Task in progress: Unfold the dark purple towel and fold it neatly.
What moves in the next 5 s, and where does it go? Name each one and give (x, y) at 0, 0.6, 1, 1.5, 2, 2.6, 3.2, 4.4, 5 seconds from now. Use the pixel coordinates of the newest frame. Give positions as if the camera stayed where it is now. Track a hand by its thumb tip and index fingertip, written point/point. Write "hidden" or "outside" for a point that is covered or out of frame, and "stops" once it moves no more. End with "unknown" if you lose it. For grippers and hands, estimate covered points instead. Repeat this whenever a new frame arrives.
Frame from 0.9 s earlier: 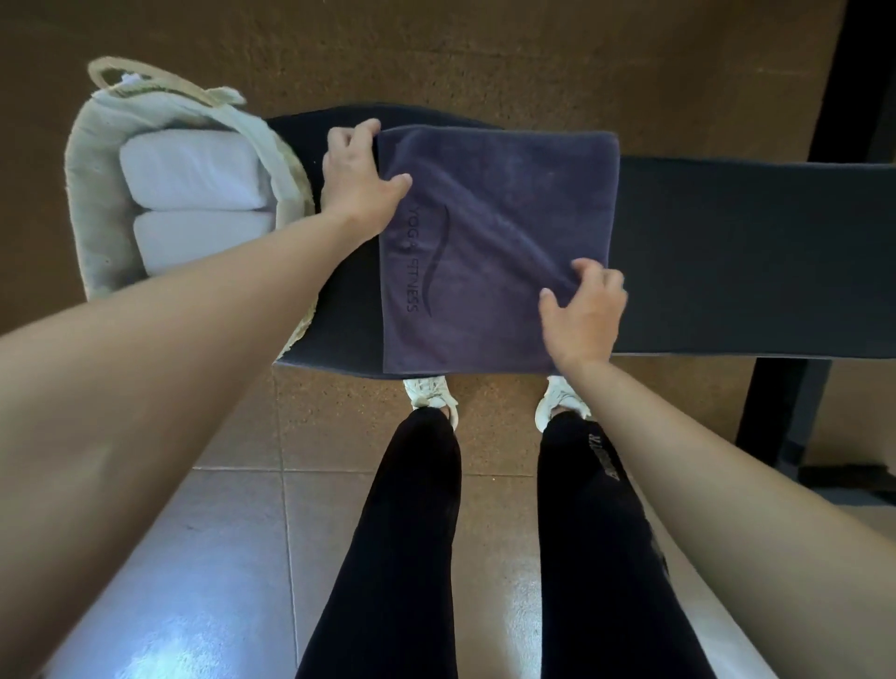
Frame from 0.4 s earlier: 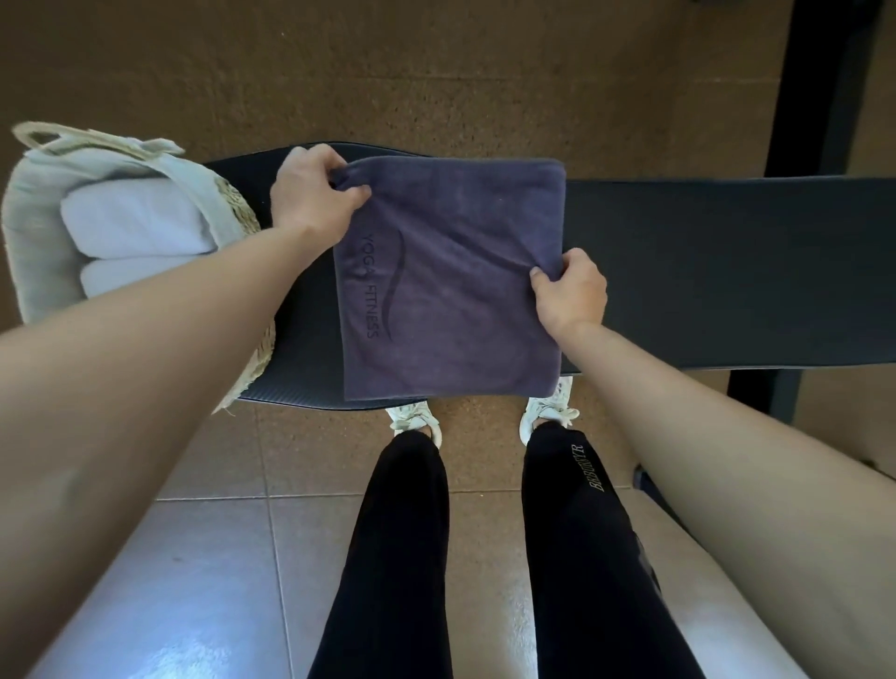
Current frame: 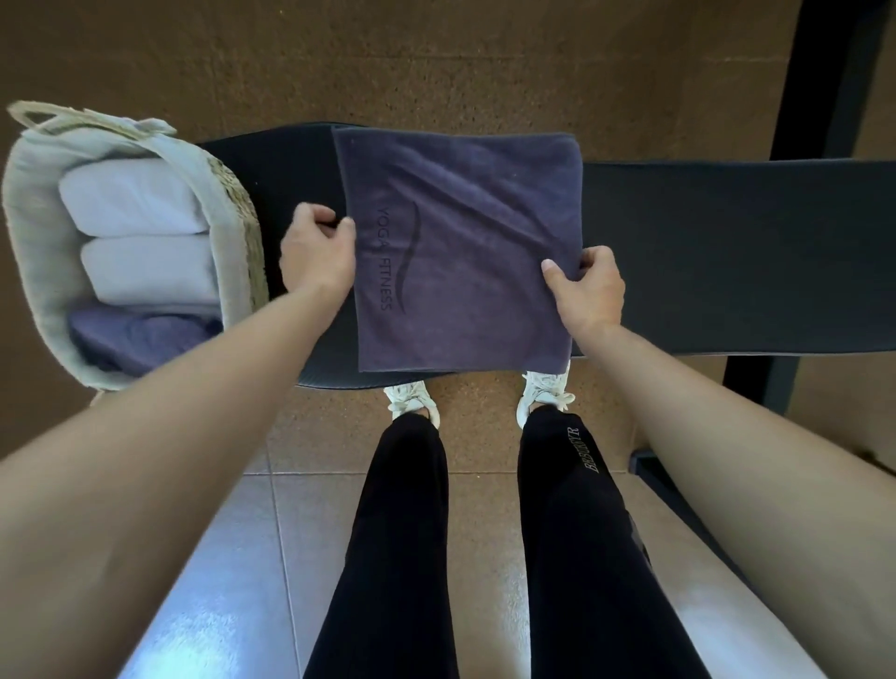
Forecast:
dark purple towel: (465, 252) (466, 263) (470, 288) (469, 266) (466, 245) (465, 230) (483, 280) (489, 270) (478, 274)
left hand: (343, 216)/(331, 214) (396, 358)/(380, 371) (363, 382)/(356, 375) (370, 327)/(365, 305) (341, 216)/(339, 221) (382, 200)/(339, 174) (385, 275)/(357, 259) (497, 309)/(483, 242) (470, 301)/(454, 236)
right hand: (548, 260)/(573, 261) (560, 351)/(565, 367) (577, 364)/(583, 333) (583, 282)/(580, 282) (585, 196)/(580, 202) (537, 239)/(579, 223) (570, 287)/(582, 281) (538, 278)/(534, 216) (509, 299)/(509, 221)

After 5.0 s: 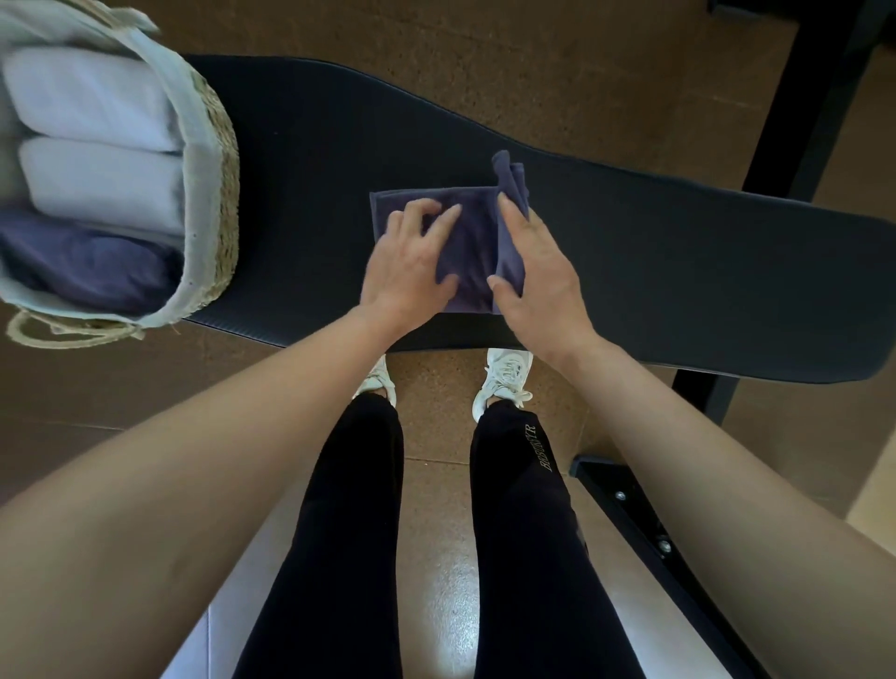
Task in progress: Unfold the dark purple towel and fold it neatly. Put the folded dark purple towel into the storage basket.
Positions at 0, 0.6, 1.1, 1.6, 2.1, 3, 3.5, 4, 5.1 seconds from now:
dark purple towel: (466, 249) (434, 250) (441, 251) (434, 248) (427, 265) (381, 310) (99, 234) (66, 180) (82, 173)
left hand: (453, 277)/(446, 208) (388, 308)/(380, 240) (426, 303)/(424, 219) (440, 302)/(415, 213) (364, 249)/(376, 221) (355, 315)/(342, 281) (44, 234)/outside (5, 196)/outside (95, 248)/(24, 161)
right hand: (494, 278)/(508, 198) (393, 314)/(371, 223) (447, 290)/(487, 246) (461, 287)/(464, 236) (450, 340)/(421, 269) (416, 343)/(420, 297) (200, 271)/(145, 217) (140, 219)/(105, 168) (152, 282)/(108, 222)

